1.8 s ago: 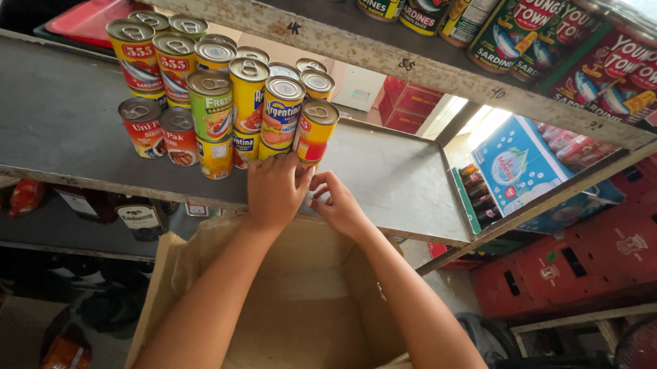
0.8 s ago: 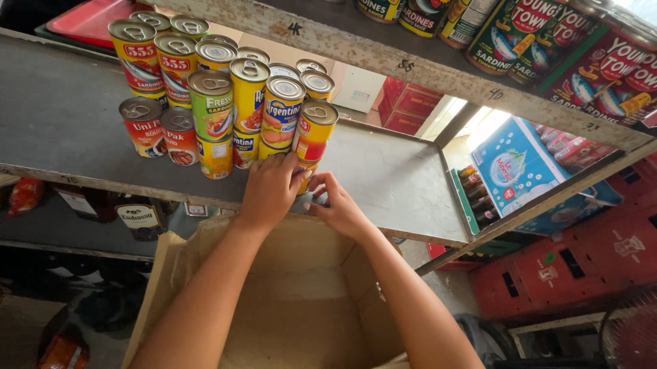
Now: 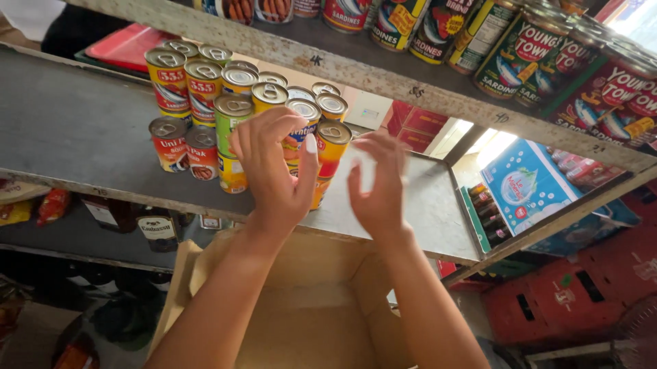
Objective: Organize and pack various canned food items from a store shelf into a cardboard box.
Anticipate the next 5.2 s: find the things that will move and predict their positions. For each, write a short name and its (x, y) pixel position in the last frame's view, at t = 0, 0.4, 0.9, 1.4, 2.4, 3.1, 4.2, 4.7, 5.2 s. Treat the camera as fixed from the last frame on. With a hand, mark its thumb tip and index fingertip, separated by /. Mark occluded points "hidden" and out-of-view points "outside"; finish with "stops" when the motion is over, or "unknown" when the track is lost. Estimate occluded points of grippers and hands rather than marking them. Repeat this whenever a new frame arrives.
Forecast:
small red and yellow 555 can: (347, 12) (347, 12) (347, 12) (347, 12) outside outside (361, 201) stops
dark green and yellow Young's Town can: (397, 23) (397, 23) (397, 23) (397, 23) outside outside (391, 189) (381, 205) (379, 207)
left hand: (310, 144)/(299, 118) (311, 133)/(297, 104) outside (385, 25)/outside (376, 15)/outside (374, 11)/outside (370, 213)/(363, 179) (365, 202)/(351, 184) (361, 204)/(357, 173)
right hand: (357, 162)/(358, 144) (445, 68)/(444, 46) (403, 21)/outside (392, 41)/outside (402, 30)/outside (410, 21)/outside (377, 189)/(394, 176) (372, 202)/(392, 181) (370, 205)/(389, 186)

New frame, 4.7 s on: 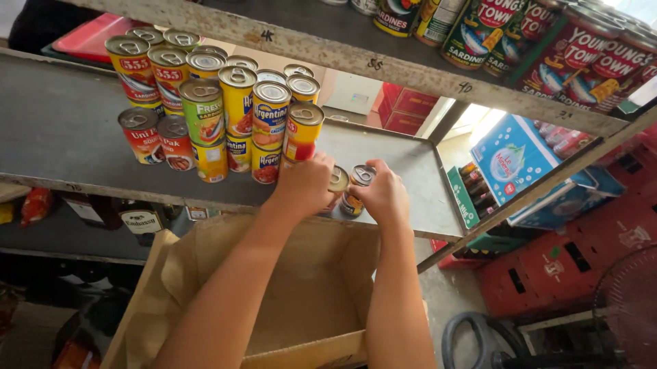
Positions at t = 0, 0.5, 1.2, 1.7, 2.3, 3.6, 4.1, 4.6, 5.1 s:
small red and yellow 555 can: (333, 188) (333, 183) (316, 195) stops
dark green and yellow Young's Town can: (357, 190) (356, 192) (372, 167) stops
red Uni-Pak squid can: outside outside outside outside outside (324, 148) (303, 185) (306, 185) (317, 190)
red Uni-Pak squid can: outside outside outside outside outside (387, 171) (351, 184) (348, 189) (350, 191)
left hand: (342, 187)/(327, 169) (337, 189)/(332, 158) outside outside outside (336, 171)/(311, 112) (309, 198)/(298, 157) (311, 201)/(299, 165) (316, 212)/(303, 181)
right hand: (350, 187)/(371, 165) (348, 190)/(368, 170) (372, 87)/(369, 70) outside outside (398, 154)/(426, 140) (335, 179)/(355, 161) (337, 196)/(356, 164) (336, 206)/(370, 172)

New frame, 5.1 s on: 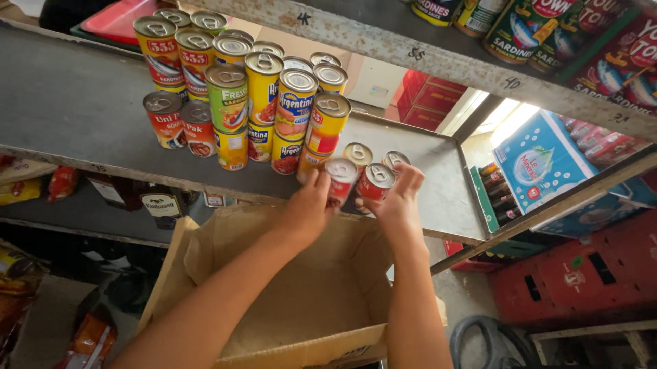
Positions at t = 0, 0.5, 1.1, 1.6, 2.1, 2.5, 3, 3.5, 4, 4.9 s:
red Uni-Pak squid can: (339, 181) (348, 179) (354, 145) (347, 152) stops
red Uni-Pak squid can: (375, 186) (378, 183) (380, 161) (378, 168) stops
black Family's sardines can: (435, 10) (435, 10) (435, 10) (435, 10) (435, 10) outside outside (544, 50) (412, 167) (383, 174)
green Young's Town sardines can: (526, 28) (526, 28) (526, 28) (526, 28) (526, 28) outside outside (607, 74) (454, 175) (403, 176)
left hand: (337, 205)/(326, 172) (357, 210)/(344, 198) (369, 182)/(370, 152) outside outside outside outside (519, 112)/(498, 72) (411, 196)/(413, 165) (385, 192)/(383, 158)
right hand: (359, 200)/(398, 166) (369, 191)/(381, 202) (379, 175)/(387, 177) (583, 2)/outside outside outside (523, 17)/outside (559, 88)/outside (437, 165)/(479, 158) (390, 183)/(417, 160)

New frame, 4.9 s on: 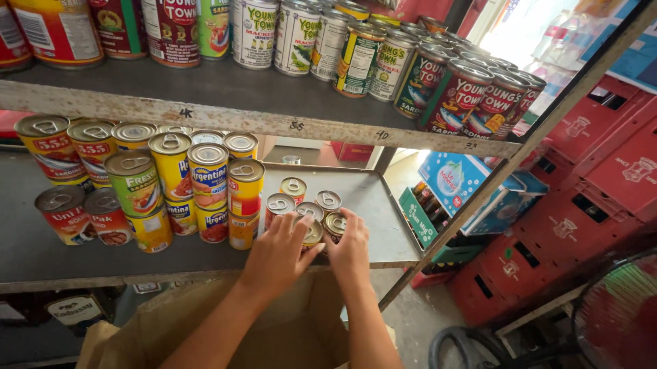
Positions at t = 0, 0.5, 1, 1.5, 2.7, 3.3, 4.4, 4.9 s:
black Family's sardines can: (308, 235) (291, 231) (292, 231) (299, 225) hidden (298, 220) stops
white Young's Town mackerel can: (297, 39) (297, 39) (297, 39) (297, 39) (297, 39) (297, 39) (330, 17) (327, 171)
yellow and green sardines can: (358, 62) (358, 62) (358, 62) (358, 62) (358, 62) (358, 62) (365, 53) (421, 138)
left hand: (317, 249)/(308, 218) (303, 245)/(305, 224) (287, 247)/(303, 223) (305, 244)/(308, 226) (326, 191)/(325, 166) (287, 25)/outside (336, 40)/outside (349, 207)/(306, 197)
right hand: (324, 235)/(343, 210) (322, 238)/(341, 210) (324, 246)/(343, 210) (318, 243)/(347, 207) (364, 210)/(381, 175) (360, 69)/outside (353, 76)/(384, 16) (389, 154)/(472, 147)

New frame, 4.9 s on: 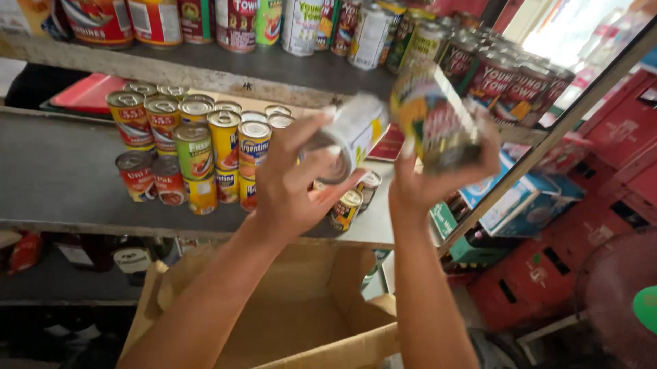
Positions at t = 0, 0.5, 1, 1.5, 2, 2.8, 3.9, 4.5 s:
white Young's Town mackerel can: (349, 136) (309, 208) (307, 208) (307, 202) (303, 199) (306, 185) (275, 175) (275, 175)
yellow and green sardines can: (436, 118) (349, 213) (331, 217) (331, 215) (331, 212) (338, 189) hidden (331, 181)
Argentina meat loaf can: (254, 149) (254, 149) (254, 149) (254, 149) (254, 149) (254, 149) (259, 175) (303, 202)
yellow can with red patch: (280, 162) (280, 162) (280, 162) (280, 162) (280, 162) (280, 162) (305, 182) (322, 208)
left hand: (366, 172)/(330, 153) (323, 222)/(313, 189) (316, 223)/(309, 201) (309, 225)/(311, 200) (311, 226)/(304, 219) (305, 226)/(311, 203) (275, 191)/(249, 171) (312, 217)/(298, 199)
right hand: (406, 132)/(482, 127) (345, 214)/(366, 199) (320, 221)/(341, 197) (325, 232)/(343, 190) (334, 215)/(346, 223) (321, 222)/(328, 198) (313, 191)/(339, 186) (328, 211)/(349, 202)

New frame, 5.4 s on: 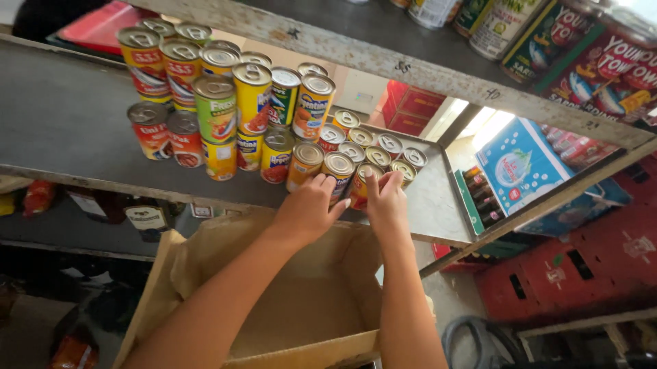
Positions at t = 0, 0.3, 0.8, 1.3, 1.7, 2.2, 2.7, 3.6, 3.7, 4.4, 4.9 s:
Argentina meat loaf can: (336, 173) (331, 188) stops
yellow can with red patch: (363, 187) (358, 200) (358, 200) (358, 200) (358, 200) (358, 200) (358, 200) (358, 200) (358, 200) hidden hidden
light green Fresca sardines can: (216, 109) (216, 109) (216, 109) (208, 116) (220, 122) (343, 188) (356, 196) (355, 193) (359, 191) (348, 209) hidden
yellow Argentina can: (253, 98) (253, 98) (253, 98) (257, 113) (293, 147) (394, 190) (386, 199) (386, 189) (392, 185) stops
green and white Toyo can: (282, 96) (282, 96) (282, 96) (282, 96) (282, 96) (282, 96) (282, 96) (282, 96) (282, 96) (282, 96) (278, 113)
orange Argentina can: (312, 106) (312, 106) (312, 106) (312, 106) (312, 106) (312, 106) (312, 106) (312, 106) (312, 106) (312, 106) (326, 126)
left hand: (346, 202)/(333, 190) (300, 154)/(299, 139) (211, 138)/(195, 97) (222, 135)/(194, 118) (240, 140)/(204, 130) (348, 204)/(338, 173) (357, 216)/(356, 187) (360, 226)/(348, 212) (358, 229)/(347, 207) (274, 120)/(272, 70) (292, 126)/(276, 104)
right hand: (369, 171)/(382, 184) (367, 166)/(383, 163) (252, 131)/(255, 74) (251, 128)/(275, 110) (285, 156)/(313, 151) (390, 171)/(412, 161) (380, 193)/(406, 176) (364, 185)/(374, 209) (364, 184)/(374, 205) (317, 135)/(332, 79) (311, 135)/(336, 138)

